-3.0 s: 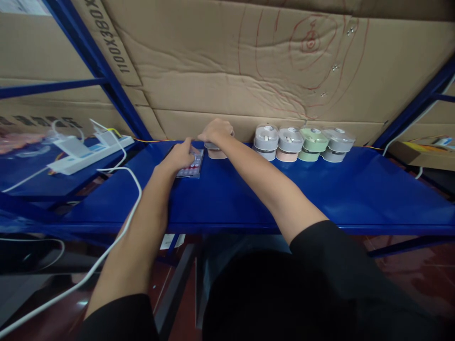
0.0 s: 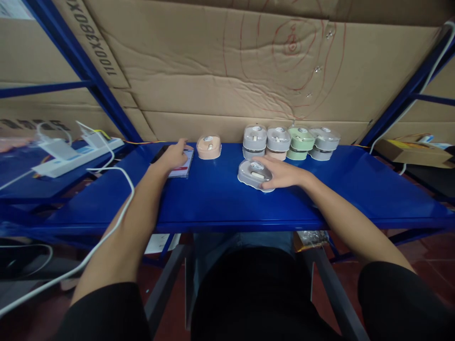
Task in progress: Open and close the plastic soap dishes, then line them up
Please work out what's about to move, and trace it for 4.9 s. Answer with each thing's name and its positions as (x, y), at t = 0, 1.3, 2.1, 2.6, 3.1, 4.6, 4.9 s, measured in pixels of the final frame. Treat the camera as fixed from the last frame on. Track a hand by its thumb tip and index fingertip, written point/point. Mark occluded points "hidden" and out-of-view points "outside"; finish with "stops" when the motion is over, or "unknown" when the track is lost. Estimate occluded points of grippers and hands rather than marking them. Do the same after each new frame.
left hand: (185, 160)/(190, 142) (255, 197)/(263, 167) (238, 163)/(230, 162) (236, 174)/(231, 155) (257, 197)/(261, 171) (257, 191)/(257, 174) (255, 196)/(255, 175)
right hand: (260, 187)/(248, 160) (284, 177)/(271, 155) (281, 181)/(272, 159) stops

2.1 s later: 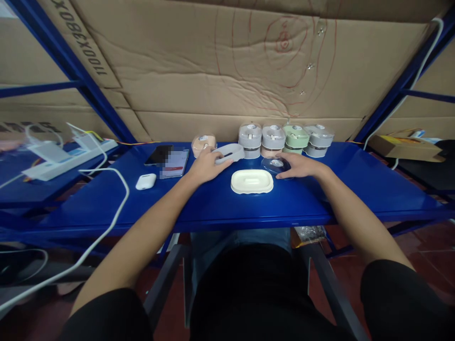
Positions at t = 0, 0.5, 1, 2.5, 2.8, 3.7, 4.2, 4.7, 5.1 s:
grey soap dish with clear lid: (252, 181) (252, 181) (256, 179) (253, 179) (253, 181) (257, 177) (254, 176) (224, 158) (227, 145)
left hand: (234, 162)/(226, 161) (232, 173)/(227, 155) (253, 195)/(257, 169) (253, 189)/(253, 172) (252, 195)/(251, 173) (254, 195)/(246, 150) (250, 190)/(251, 160) (237, 170)/(215, 164) (230, 154)/(224, 147)
right hand: (277, 179)/(269, 157) (277, 180)/(270, 157) (277, 179)/(271, 156) (276, 178)/(270, 158) (276, 178)/(270, 159) (259, 190)/(249, 156) (254, 188)/(246, 161) (269, 156)/(264, 151) (265, 160)/(263, 155)

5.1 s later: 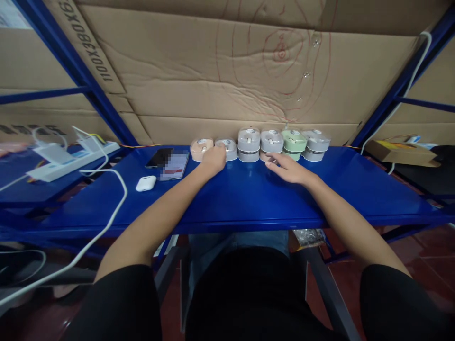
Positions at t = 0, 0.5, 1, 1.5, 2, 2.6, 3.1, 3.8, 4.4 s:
peach soap dish with clear lid: (201, 148) (204, 148) (229, 162) (259, 177) (259, 178) (255, 186) (258, 183) (260, 183) (264, 181)
left hand: (229, 157)/(223, 151) (215, 154)/(207, 145) unknown
right hand: (264, 164)/(261, 159) (263, 168)/(260, 162) (262, 168)/(260, 162) (256, 193)/(249, 164) unknown

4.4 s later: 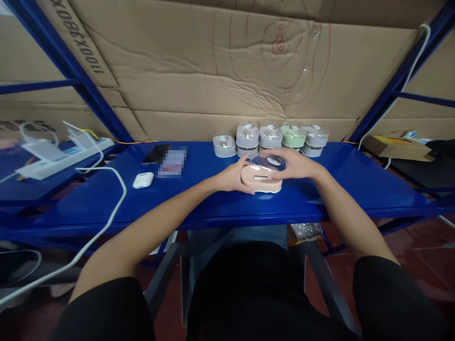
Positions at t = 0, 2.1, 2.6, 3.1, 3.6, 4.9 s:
grey soap dish with clear lid: (225, 146) (227, 152) (215, 153) (198, 154) stops
peach soap dish with clear lid: (262, 177) (226, 136) (218, 136) (208, 136) (195, 136) (195, 136)
grey soap dish with clear lid: (247, 134) (247, 134) (234, 135) (220, 136) stops
grey soap dish with clear lid: (247, 152) (247, 152) (234, 153) (222, 155) stops
grey soap dish with clear lid: (270, 135) (270, 135) (258, 136) (244, 136) stops
peach soap dish with clear lid: (267, 150) (267, 150) (256, 152) (246, 154) stops
green soap dish with clear lid: (293, 135) (293, 135) (279, 135) (267, 135) stops
green soap dish with clear lid: (291, 149) (291, 149) (277, 150) (266, 151) stops
grey soap dish with clear lid: (315, 135) (313, 136) (302, 135) (289, 134) (293, 131) (263, 174)
grey soap dish with clear lid: (311, 151) (310, 151) (301, 150) (286, 147) stops
left hand: (255, 195)/(254, 152) (222, 127)/(216, 132) unknown
right hand: (266, 179)/(257, 155) (323, 125)/(311, 131) unknown

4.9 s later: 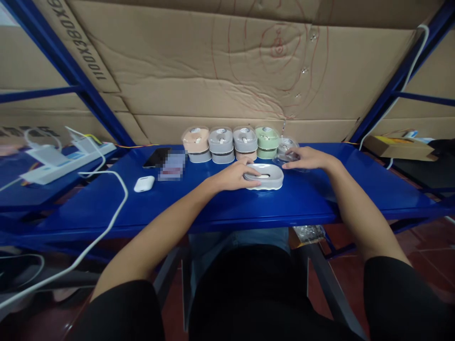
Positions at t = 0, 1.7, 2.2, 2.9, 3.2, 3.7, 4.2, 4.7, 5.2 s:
grey soap dish with clear lid: (264, 176) (257, 171) (265, 176) (261, 176) (258, 178) (327, 162) (303, 145) stops
grey soap dish with clear lid: (287, 150) (287, 150) (287, 150) (287, 150) (287, 150) (287, 150) (287, 150) (288, 155) (262, 177)
left hand: (260, 184)/(262, 178) (246, 181)/(242, 167) (260, 194)/(263, 178) (252, 192)/(253, 160) (260, 193)/(259, 164) (257, 188)/(255, 166) (255, 190)/(254, 170) (256, 190)/(255, 173) (258, 197)/(258, 158)

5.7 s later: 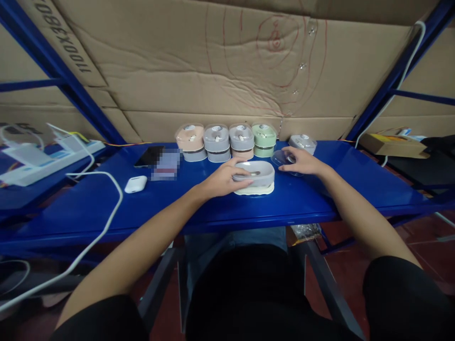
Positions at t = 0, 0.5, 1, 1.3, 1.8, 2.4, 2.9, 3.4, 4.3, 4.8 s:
green soap dish with clear lid: (264, 134) (264, 134) (264, 134) (264, 134) (264, 134) (264, 134) (264, 134) (264, 136) (255, 177) (255, 179)
grey soap dish with clear lid: (255, 177) (252, 183) (256, 182) (258, 181) (257, 179) (273, 173) (286, 149) (285, 148) stops
left hand: (252, 182)/(251, 180) (228, 178)/(220, 172) (253, 198)/(252, 182) (254, 200)/(252, 158) (254, 199)/(249, 154) (254, 194)/(248, 156) (252, 188)/(251, 164) (252, 188)/(251, 165) (252, 196)/(252, 161) (251, 185)/(250, 179)
right hand: (278, 170)/(278, 153) (277, 178)/(275, 156) (277, 172)/(279, 152) (269, 176)/(261, 151) (256, 194)/(240, 169) (267, 180)/(266, 160) (282, 141)/(282, 138) (261, 153)/(258, 129) (257, 195)/(245, 164) (281, 174)/(277, 159)

